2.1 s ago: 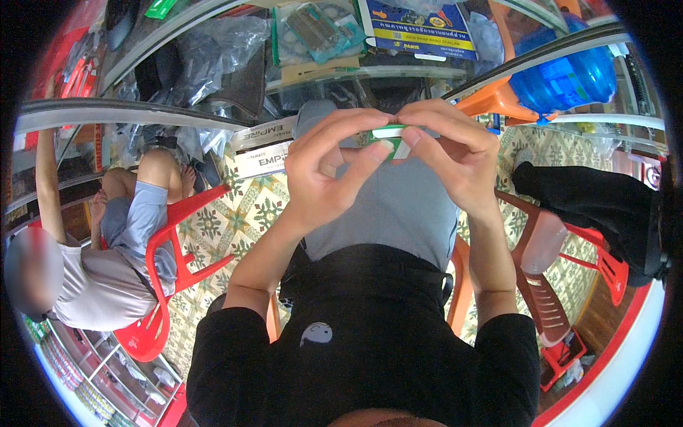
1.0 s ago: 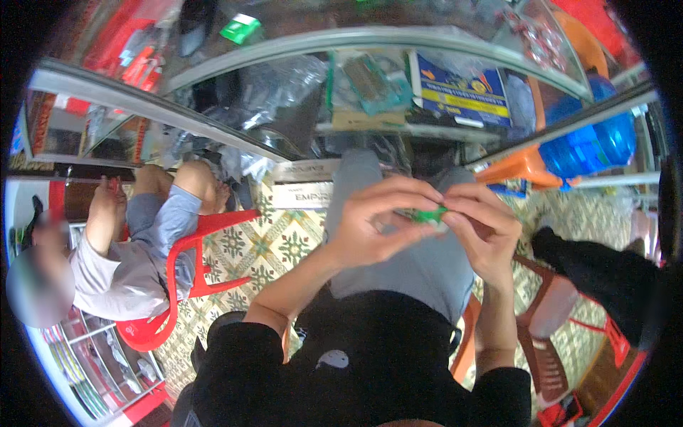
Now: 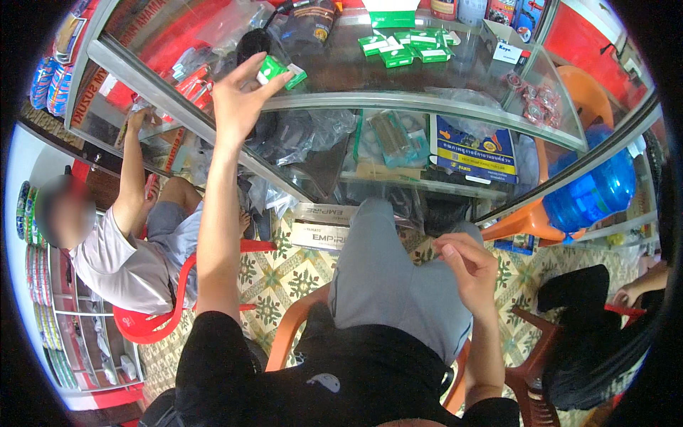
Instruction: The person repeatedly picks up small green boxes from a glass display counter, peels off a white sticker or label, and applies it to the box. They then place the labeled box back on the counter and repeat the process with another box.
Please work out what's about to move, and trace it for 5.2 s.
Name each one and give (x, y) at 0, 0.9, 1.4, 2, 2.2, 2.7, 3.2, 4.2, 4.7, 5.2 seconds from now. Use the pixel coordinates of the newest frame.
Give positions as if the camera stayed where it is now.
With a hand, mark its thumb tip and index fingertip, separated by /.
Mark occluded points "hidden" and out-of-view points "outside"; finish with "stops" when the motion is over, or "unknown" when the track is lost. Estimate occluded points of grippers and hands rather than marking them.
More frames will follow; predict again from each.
small green and white box: (272, 72) hidden hidden (289, 73) stops
small green and white box: (372, 45) (372, 45) (365, 44) (361, 106) (397, 200) (406, 212) (405, 235) (416, 239) stops
bearing in red-printed plastic wrap: hidden hidden hidden hidden hidden (545, 103) (420, 231) (428, 226) (415, 231) (422, 230)
left hand: (286, 76)/(264, 56) (362, 62)/(353, 30) (369, 55)/(372, 27) (349, 122)/(370, 83) (390, 229)/(407, 176) (408, 230)/(383, 189) (417, 240)/(418, 214) (419, 248)/(411, 219) (416, 247)/(406, 214) (413, 247)/(414, 222)
right hand: (445, 249)/(438, 245) (450, 253)/(445, 253) (461, 257)/(457, 255) (545, 143)/(544, 148) (534, 104)/(552, 126) (533, 108)/(545, 103) (424, 240)/(424, 209) (443, 231)/(429, 213) (429, 242)/(424, 231) (434, 246)/(436, 222)

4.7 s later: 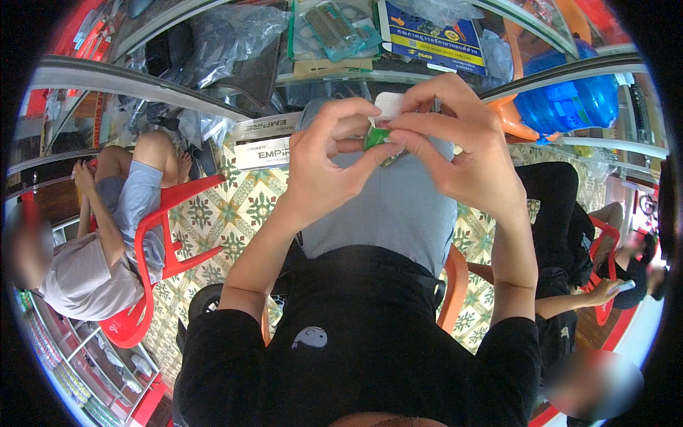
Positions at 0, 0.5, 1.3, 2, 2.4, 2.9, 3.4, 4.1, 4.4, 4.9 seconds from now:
small green and white box: (382, 132) (386, 131) (390, 141) (392, 149) (393, 158) (402, 160) (398, 169) outside outside outside
left hand: (387, 146)/(370, 105) (385, 146)/(383, 113) (396, 152)/(397, 124) (379, 140)/(383, 126) (383, 149)/(386, 136) (391, 164)/(393, 155) (397, 189)/(408, 140) outside outside outside
right hand: (407, 139)/(400, 124) (415, 142)/(417, 111) (414, 128)/(404, 113) (411, 142)/(397, 129) (411, 154)/(402, 139) (410, 161)/(404, 146) (418, 152)/(407, 145) (421, 144)/(407, 145) (422, 146)/(407, 149) (422, 152)/(412, 154)

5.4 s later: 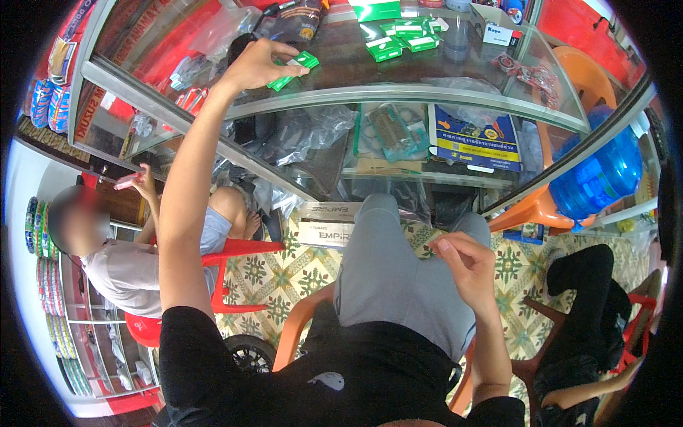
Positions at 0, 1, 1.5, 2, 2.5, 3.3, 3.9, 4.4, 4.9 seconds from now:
small green and white box: (384, 48) (384, 48) (384, 48) (384, 48) (384, 48) (384, 48) (379, 46) (435, 181) (439, 219)
left hand: (303, 72)/(293, 53) (287, 76)/(271, 53) (285, 80)/(278, 55) (283, 84)/(277, 59) (284, 80)/(283, 52) (286, 77)/(278, 48) (391, 58)/(381, 29) (409, 178)/(440, 163) (427, 236)/(419, 197)

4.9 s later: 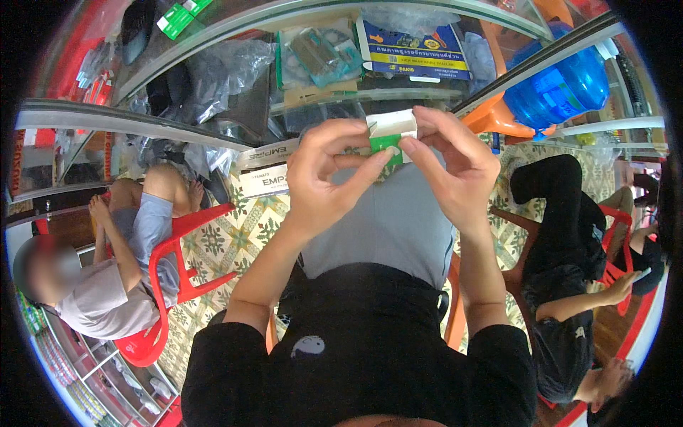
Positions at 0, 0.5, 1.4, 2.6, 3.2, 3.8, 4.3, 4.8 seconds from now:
small green and white box: (392, 135) (377, 153) (392, 166) (383, 159) (379, 158) (378, 151) (375, 157) (376, 158)
bearing in red-printed plastic wrap: hidden hidden outside (371, 136) (370, 146) (373, 143) hidden hidden
left hand: (381, 158)/(362, 112) (374, 169)/(379, 141) (378, 181)/(376, 154) (372, 166)/(367, 132) (368, 169)/(360, 131) (362, 168)/(347, 126) (362, 165)/(370, 143) (362, 168)/(359, 145)
right hand: (404, 145)/(411, 110) (398, 163)/(397, 144) outside (399, 144)/(379, 128) (398, 150)/(381, 140) (401, 149)/(397, 127) (391, 156)/(378, 143) (396, 154)/(386, 138)

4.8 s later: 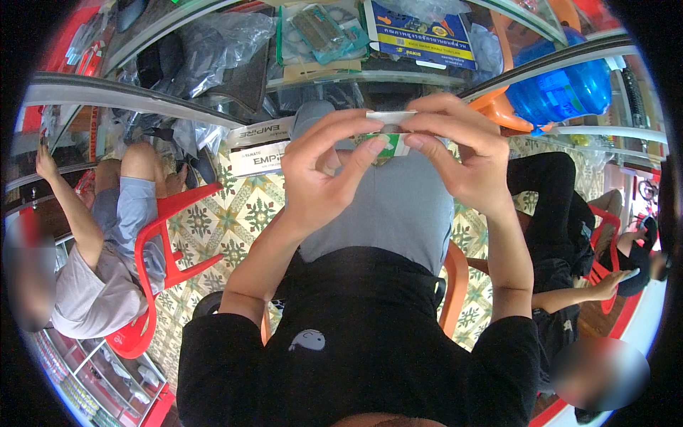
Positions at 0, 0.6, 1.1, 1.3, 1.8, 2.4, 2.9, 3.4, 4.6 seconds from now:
small green and white box: (391, 139) (389, 138) (394, 152) (395, 151) (391, 158) (391, 163) (387, 161) outside outside
left hand: (377, 148)/(375, 124) (383, 153)/(378, 123) (381, 149)/(384, 131) (388, 165)/(390, 134) (387, 183)/(384, 135) (381, 192)/(385, 134) (369, 183)/(383, 144) outside outside
right hand: (415, 136)/(407, 118) (408, 135)/(397, 120) (409, 146)/(398, 133) (412, 146)/(401, 134) (403, 165)/(398, 136) (401, 192)/(396, 144) (406, 174)/(387, 167) (435, 170)/(444, 132) (422, 170)/(424, 154)

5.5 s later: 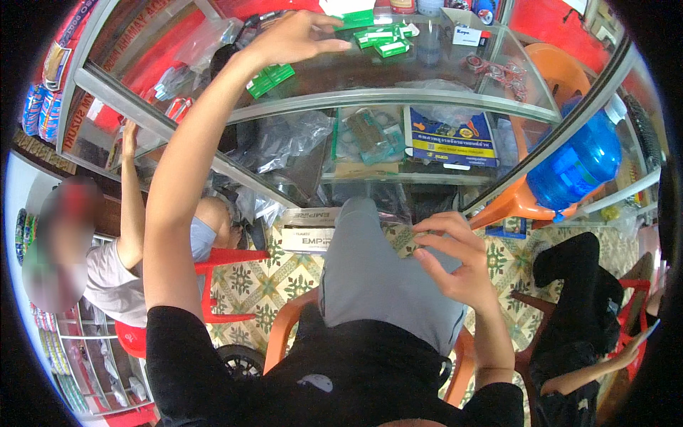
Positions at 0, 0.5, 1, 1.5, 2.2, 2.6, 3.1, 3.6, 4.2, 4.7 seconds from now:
small green and white box: (369, 37) (381, 28) (427, 185) (405, 203) (389, 223) (387, 227) (391, 222) (388, 226) (393, 231) (396, 230)
bearing in red-printed plastic wrap: hidden hidden hidden hidden hidden (518, 82) (513, 102) (391, 206) (396, 218) (399, 217)
left hand: (347, 48)/(339, 24) (389, 36)/(386, 17) (398, 170)/(428, 167) (399, 219)/(383, 175) (382, 231)/(384, 206) (381, 239)/(373, 214) (383, 233)/(373, 205) (387, 232)/(378, 204) (392, 237)/(383, 210) (393, 238)/(383, 211)
right hand: (420, 253)/(419, 241) (434, 259)/(434, 249) (450, 204)/(460, 171) (420, 227)/(415, 193) (477, 148)/(475, 144) (514, 86)/(518, 81) (512, 109)/(509, 102) (403, 217)/(396, 198) (424, 219)/(398, 206) (434, 221)/(401, 203)

